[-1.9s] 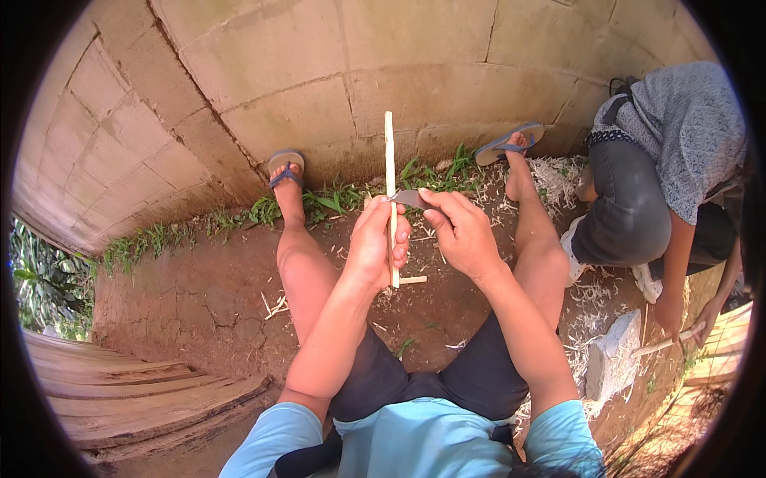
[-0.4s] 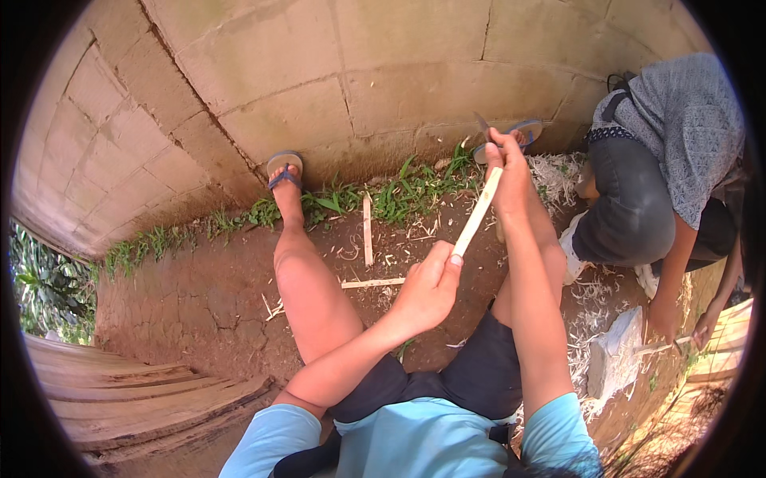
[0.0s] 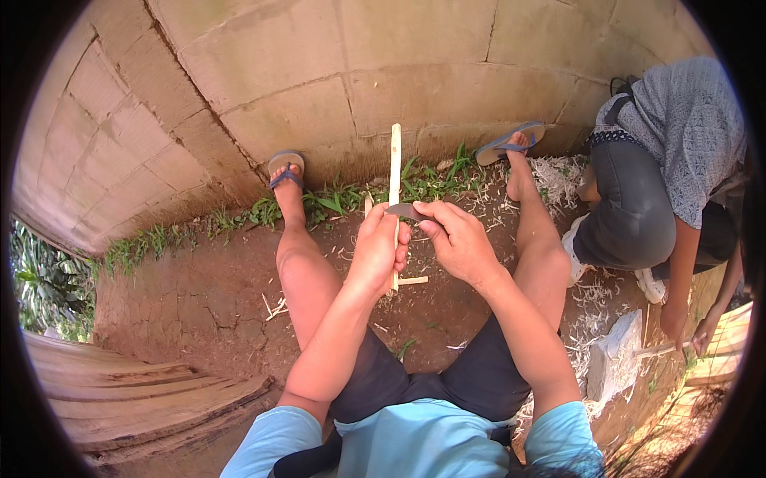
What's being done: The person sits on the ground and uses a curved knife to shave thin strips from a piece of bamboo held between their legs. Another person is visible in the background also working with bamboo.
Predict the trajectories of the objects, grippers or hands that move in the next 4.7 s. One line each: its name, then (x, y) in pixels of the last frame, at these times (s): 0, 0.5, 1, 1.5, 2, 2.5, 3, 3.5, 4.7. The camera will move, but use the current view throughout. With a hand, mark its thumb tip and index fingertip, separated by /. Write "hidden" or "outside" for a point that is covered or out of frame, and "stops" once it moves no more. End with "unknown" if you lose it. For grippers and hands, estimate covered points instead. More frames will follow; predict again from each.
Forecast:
pale bamboo strip: (395, 201) (479, 241) (402, 200) (466, 238) (393, 210) (415, 211) (429, 217) (403, 202) (425, 202)
curved knife: (413, 213) (495, 143) (414, 213) (486, 159) (430, 200) (430, 199) (462, 172) (418, 199) (454, 162)
left hand: (393, 208)/(404, 208) (448, 248)/(455, 256) (399, 213)/(408, 218) (447, 243)/(449, 252) (398, 207)/(400, 212) (418, 227)/(419, 215) (426, 231)/(426, 222) (407, 219)/(404, 211) (432, 226)/(427, 211)
right hand: (428, 224)/(423, 205) (483, 162)/(483, 151) (428, 224)/(423, 207) (481, 173)/(482, 160) (441, 211)/(439, 193) (444, 211)/(441, 193) (469, 189)/(468, 174) (433, 211)/(429, 195) (474, 177)/(475, 163)

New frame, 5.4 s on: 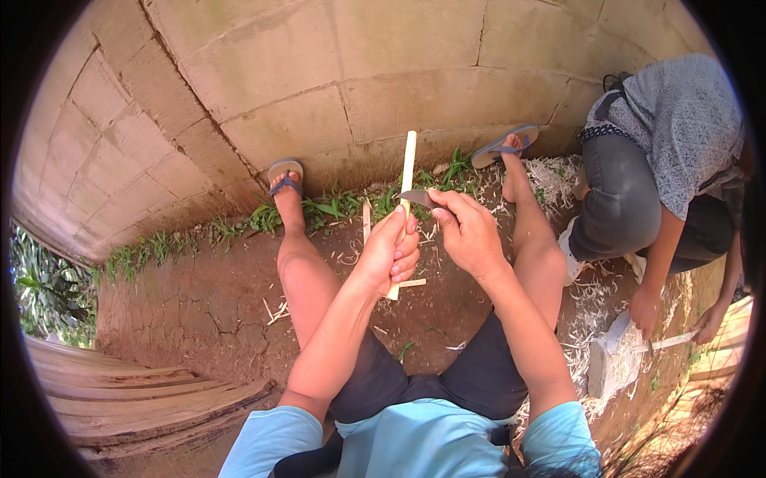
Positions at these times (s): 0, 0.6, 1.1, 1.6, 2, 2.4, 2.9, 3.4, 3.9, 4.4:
pale bamboo strip: (405, 212) (400, 210) (397, 214) (386, 209) (383, 206) (435, 220) (395, 208) (450, 240) (394, 213) (403, 217)
curved knife: (425, 200) (448, 183) (418, 206) (420, 207) (405, 207) (471, 147) (411, 203) (474, 156) (416, 202) (426, 188)
left hand: (399, 207)/(410, 229) (394, 205)/(411, 222) (394, 211)/(409, 228) (378, 204)/(394, 220) (375, 203)/(393, 219) (425, 222)/(440, 244) (388, 205)/(405, 217) (431, 237)/(444, 260) (387, 206)/(401, 227) (392, 211)/(406, 238)
right hand: (439, 210)/(435, 193) (461, 193)/(459, 178) (434, 213)/(431, 196) (435, 215)/(433, 198) (421, 220)/(416, 201) (471, 159)/(470, 150) (425, 215)/(420, 197) (470, 171)/(472, 155) (429, 215)/(425, 197) (435, 207)/(432, 188)

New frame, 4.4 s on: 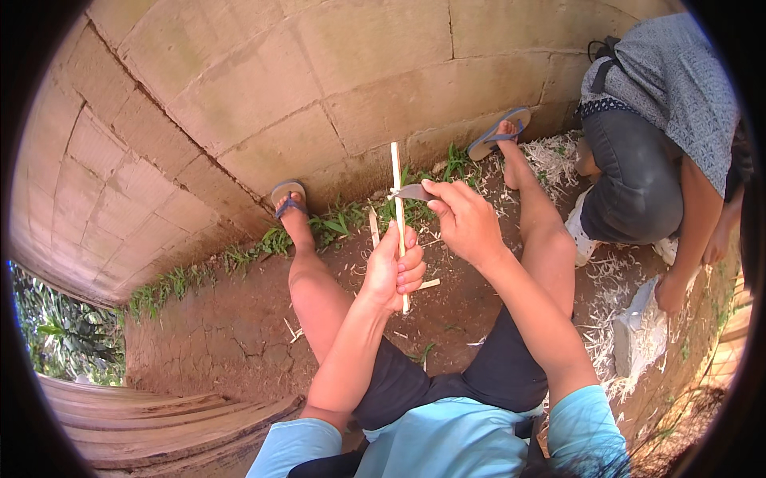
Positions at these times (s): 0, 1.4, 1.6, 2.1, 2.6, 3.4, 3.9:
pale bamboo strip: (401, 225) (378, 215) (393, 215) (399, 221) (405, 222) stops
curved knife: (420, 192) (427, 208) (434, 199) (423, 215) (441, 203) (453, 196) (452, 197)
left hand: (390, 220)/(407, 245) (379, 218)/(396, 224) (388, 216)/(410, 225) (395, 225)/(405, 226) (402, 228)/(407, 231) (407, 231)/(407, 228) (415, 235)/(406, 233)
right hand: (432, 209)/(427, 191) (442, 216)/(438, 199) (443, 209)/(439, 192) (437, 222)/(432, 202) (449, 213)/(455, 185) (459, 206)/(463, 191) (457, 210)/(461, 193)

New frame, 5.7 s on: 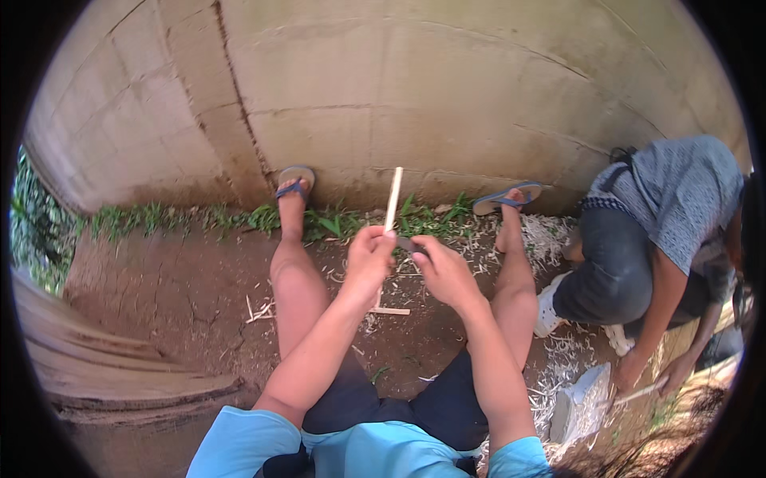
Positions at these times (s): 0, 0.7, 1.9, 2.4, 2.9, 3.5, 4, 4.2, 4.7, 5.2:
pale bamboo strip: (389, 231) (343, 225) (322, 222) (324, 219) (355, 221) (352, 219) (347, 219) (347, 223) (352, 220) (357, 218)
curved knife: (408, 245) (376, 234) (375, 228) (376, 214) (383, 224) (387, 229) stops
left hand: (389, 233)/(387, 232) (337, 219)/(343, 218) (317, 210)/(325, 213) (312, 210)/(325, 211) (357, 226)/(353, 212) (348, 220)/(346, 209) (348, 220)/(347, 209) (350, 222)/(351, 211) (357, 228)/(354, 209) (361, 227)/(360, 212)
right hand: (415, 255)/(417, 239) (382, 255)/(391, 220) (397, 257)/(405, 224) (391, 254)/(385, 220) (406, 254)/(403, 226) (399, 256)/(399, 231) (398, 264)/(397, 232) (396, 266)/(392, 227) (401, 258)/(391, 224) (399, 260)/(405, 219)

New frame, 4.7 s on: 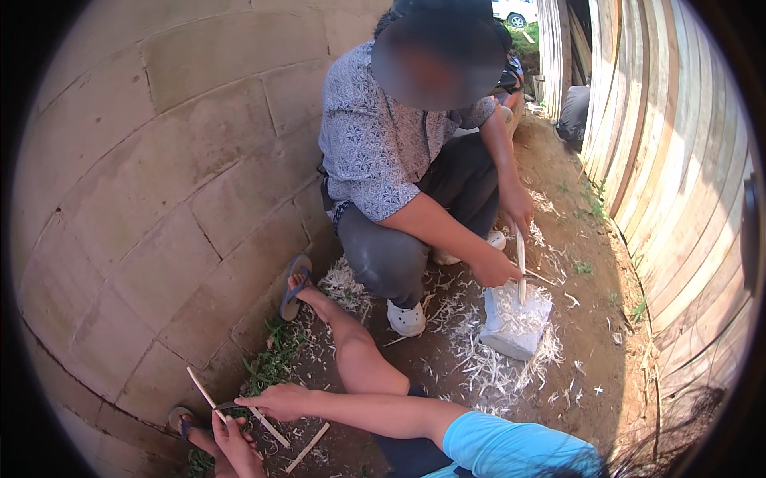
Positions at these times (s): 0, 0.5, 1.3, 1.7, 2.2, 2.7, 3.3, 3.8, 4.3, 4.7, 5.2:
pale bamboo strip: (220, 416) (221, 412) (220, 415) (222, 414) (228, 410) (221, 410) (229, 411) (282, 395) (230, 407) (323, 402) (232, 415)
curved knife: (237, 404) (242, 404) (240, 406) (236, 409) (241, 403) (237, 405) (236, 390) (253, 333) (242, 401) (246, 334) (253, 362)
left hand: (226, 419)/(216, 408) (228, 416)/(220, 406) (222, 417)/(221, 411) (220, 418)/(221, 414) (229, 416)/(236, 412) (230, 418)/(231, 408) (242, 415)/(239, 407) (283, 412)/(296, 406) (236, 413)/(242, 407) (318, 415)/(323, 408) (238, 417)/(243, 415)
right hand: (263, 411)/(233, 400) (266, 412)/(240, 387) (261, 412)/(238, 389) (261, 414)/(235, 405) (274, 405)/(244, 397) (263, 406)/(240, 398) (269, 395)/(238, 381) (272, 346)/(260, 331) (261, 398)/(240, 391) (259, 354)/(248, 337) (262, 370)/(258, 359)

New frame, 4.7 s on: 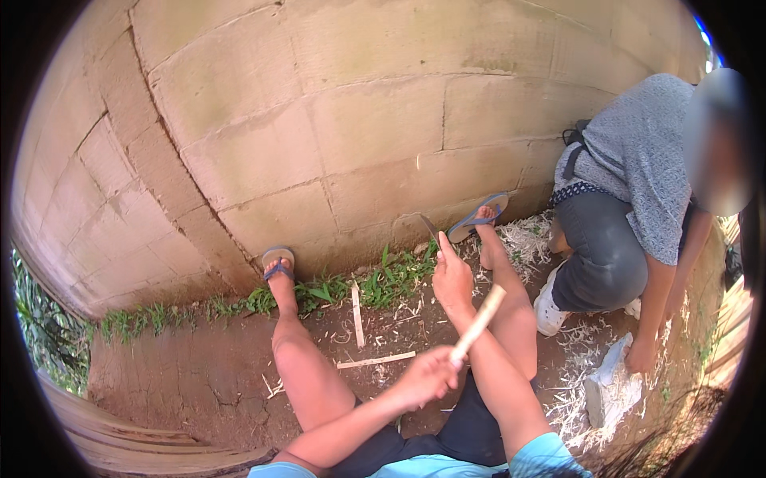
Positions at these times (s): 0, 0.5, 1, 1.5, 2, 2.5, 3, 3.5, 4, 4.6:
pale bamboo strip: (464, 344) (360, 297) (356, 298) (349, 297) (349, 298) (349, 295) (358, 297) (353, 296) (357, 301) (362, 301)
curved knife: (436, 233) (419, 262) (377, 284) (367, 300) (368, 298) (368, 294) (407, 269) (399, 280) (405, 310) (422, 268)
left hand: (450, 353)/(458, 349) (366, 303)/(371, 304) (363, 303)/(365, 307) (342, 292)/(355, 303) (346, 296)/(356, 305) (353, 299)/(355, 300) (358, 300)/(360, 305) (357, 299)/(357, 304) (360, 301)/(362, 307) (365, 302)/(366, 309)
right hand: (434, 259)/(434, 237) (424, 275)/(424, 262) (396, 296)/(394, 279) (382, 310)/(378, 293) (388, 308)/(380, 285) (387, 310)/(380, 282) (416, 284)/(417, 262) (413, 291)/(412, 273) (416, 323)/(412, 306) (434, 286)/(437, 264)

